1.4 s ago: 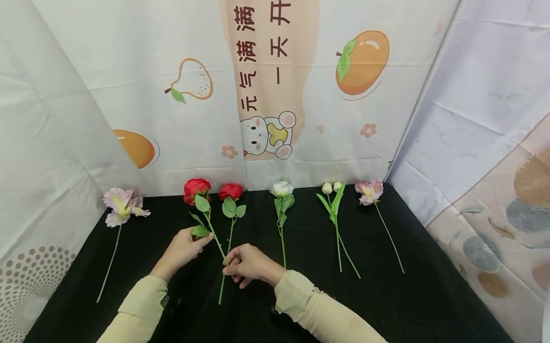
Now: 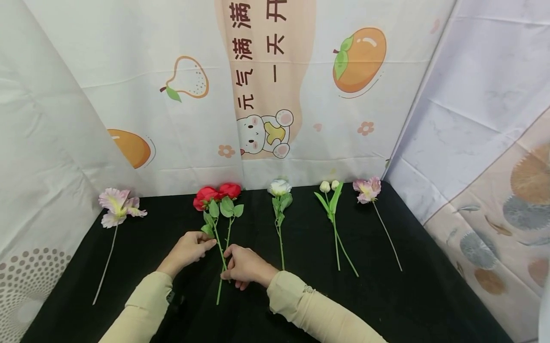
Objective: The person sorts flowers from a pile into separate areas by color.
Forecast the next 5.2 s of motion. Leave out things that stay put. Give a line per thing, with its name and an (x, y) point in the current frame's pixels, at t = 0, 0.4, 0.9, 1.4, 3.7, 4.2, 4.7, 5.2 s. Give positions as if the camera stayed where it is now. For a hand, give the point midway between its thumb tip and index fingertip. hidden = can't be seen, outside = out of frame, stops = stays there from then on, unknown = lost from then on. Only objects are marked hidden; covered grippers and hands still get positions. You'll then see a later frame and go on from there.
pink iris with thin stem: (116, 228) (116, 228) (116, 228) (116, 228) (116, 228) (117, 228) (118, 226) (128, 216)
left hand: (217, 244) (217, 245) (216, 245) (204, 242) (117, 259) (119, 251) (121, 248) (131, 241)
right hand: (225, 271) (224, 267) (223, 268) (226, 266) (282, 257) (282, 258) unknown

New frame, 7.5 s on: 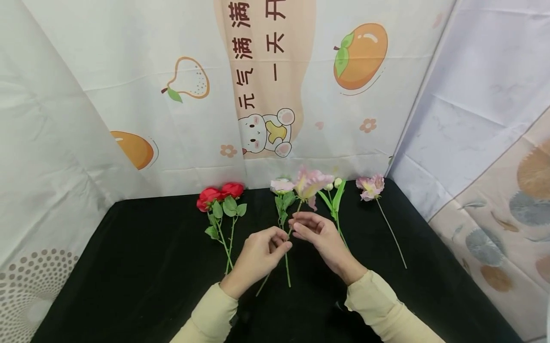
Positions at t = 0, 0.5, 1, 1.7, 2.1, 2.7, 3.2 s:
pink iris with thin stem: (298, 209) (322, 202) (334, 193) (389, 188) (396, 203) (388, 208) hidden
left hand: (293, 244) (303, 253) (328, 250) (392, 251) (404, 256) (412, 280) unknown
right hand: (299, 222) (319, 212) (336, 211) (395, 198) (402, 207) (395, 223) unknown

